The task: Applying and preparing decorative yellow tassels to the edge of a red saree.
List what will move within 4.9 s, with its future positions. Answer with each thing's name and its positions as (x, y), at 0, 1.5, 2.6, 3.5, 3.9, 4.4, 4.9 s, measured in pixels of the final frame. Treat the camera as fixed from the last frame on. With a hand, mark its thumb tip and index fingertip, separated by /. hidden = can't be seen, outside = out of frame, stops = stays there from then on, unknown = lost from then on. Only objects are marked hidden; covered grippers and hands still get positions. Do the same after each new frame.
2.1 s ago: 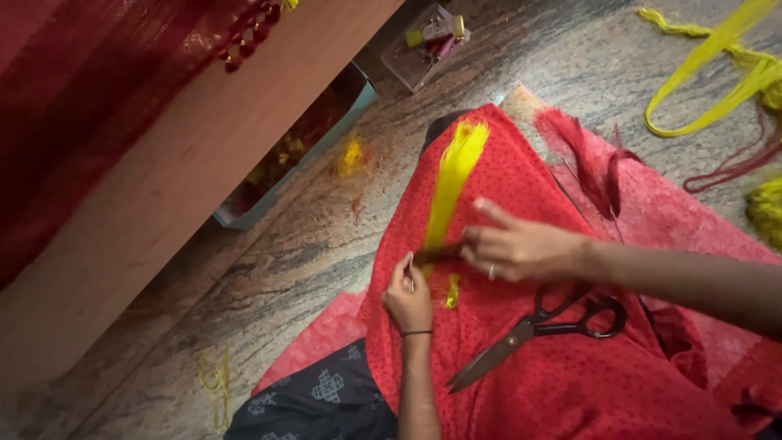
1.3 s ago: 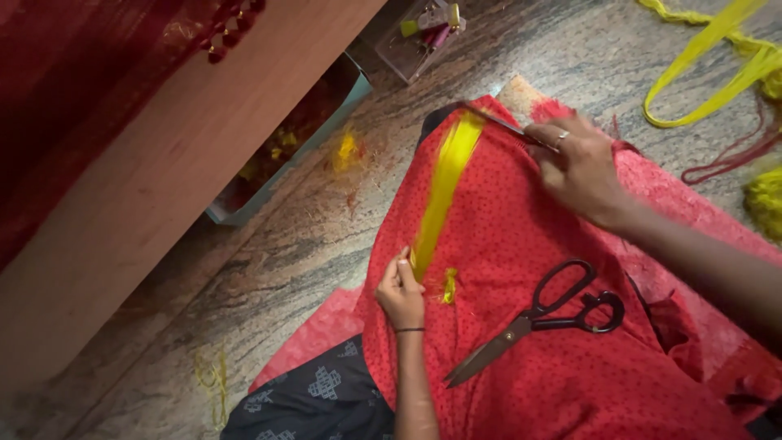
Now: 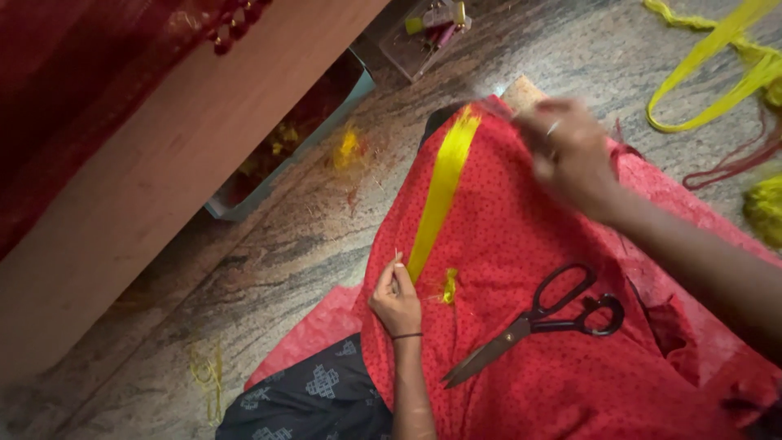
yellow silk thread bundle: (441, 193) (429, 192) (302, 139) (274, 148) (276, 146) (268, 148) (287, 143)
dark brown comb: (507, 116) (477, 288) stops
left hand: (399, 266)/(400, 255) (393, 189)/(399, 174) (219, 103)/(224, 98) (209, 105)/(219, 95) (201, 101)/(215, 92) (200, 102)/(211, 96) (198, 103)/(209, 96)
right hand: (524, 158)/(505, 137) (408, 181)/(400, 168) (268, 106)/(265, 112) (250, 97)/(236, 92) (240, 101)/(227, 95) (260, 98)/(251, 99) (250, 102)/(235, 95)

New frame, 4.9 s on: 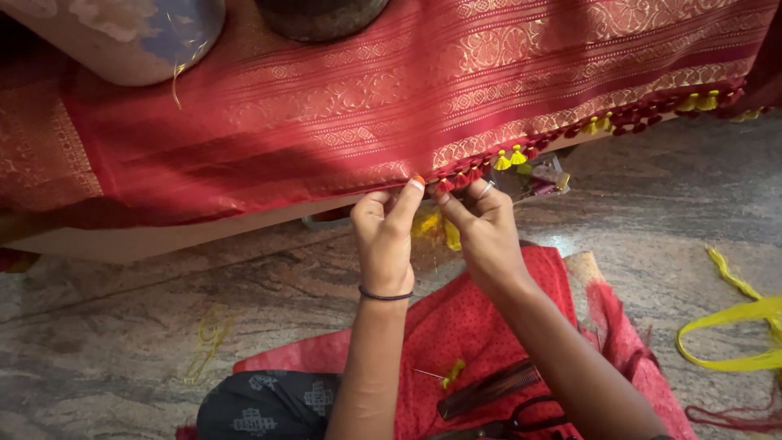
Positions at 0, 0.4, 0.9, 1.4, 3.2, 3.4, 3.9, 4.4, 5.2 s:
yellow silk thread bundle: (447, 232) (432, 227) (436, 234) (436, 224) (449, 121) (448, 102) (445, 109) (516, 268) (427, 220)
left hand: (415, 182)/(421, 179) (413, 185)/(416, 192) (419, 178)/(421, 180) (411, 153)/(426, 171) (421, 196)/(449, 176) (417, 194)/(448, 175) (419, 190)/(445, 177) (433, 193)/(413, 190) (415, 210)/(414, 195)
right hand: (439, 193)/(432, 183) (430, 195)/(423, 186) (443, 199)/(461, 167) (431, 188)/(424, 177) unknown

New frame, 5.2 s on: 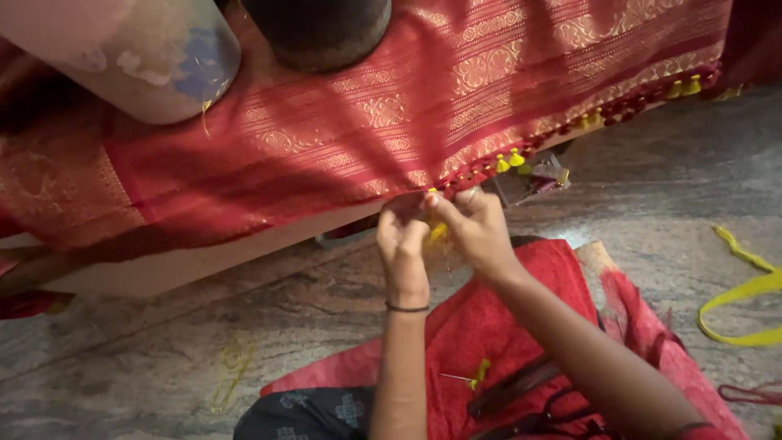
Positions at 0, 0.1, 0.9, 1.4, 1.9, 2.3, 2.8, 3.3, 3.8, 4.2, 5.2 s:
yellow silk thread bundle: (435, 220) (434, 224) (442, 215) (441, 223) (437, 212) (441, 228) (433, 226) (432, 257) (432, 230) (425, 246) (421, 211)
dark brown comb: (513, 386) (513, 386) (509, 390) (464, 206) (442, 220) (447, 246) (456, 218) (475, 370) stops
left hand: (423, 211)/(420, 198) (417, 205)/(425, 195) (429, 184)/(442, 191) (425, 180)/(434, 184) (423, 177)/(431, 182) (423, 177)/(432, 182) (430, 191)/(437, 194) (428, 203)/(440, 202) (420, 207)/(427, 199) (418, 197)/(428, 199) (414, 197)/(399, 179)
right hand: (433, 200)/(427, 210) (435, 210)/(429, 212) (525, 403)/(503, 376) (501, 204)/(476, 189) (488, 196)/(478, 195) (493, 211)/(482, 212) (486, 203)/(487, 211) (499, 287)/(497, 279) (435, 210)/(428, 217) (426, 211)/(413, 219) (236, 118)/(246, 117)

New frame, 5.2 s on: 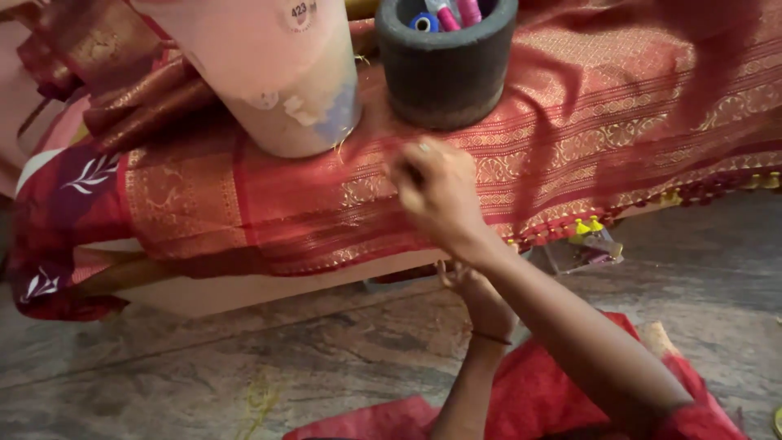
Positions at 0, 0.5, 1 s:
yellow silk thread bundle: (515, 271) (516, 254) (519, 255)
left hand: (508, 256)/(491, 237) (522, 258)/(521, 259) (521, 250)/(515, 248)

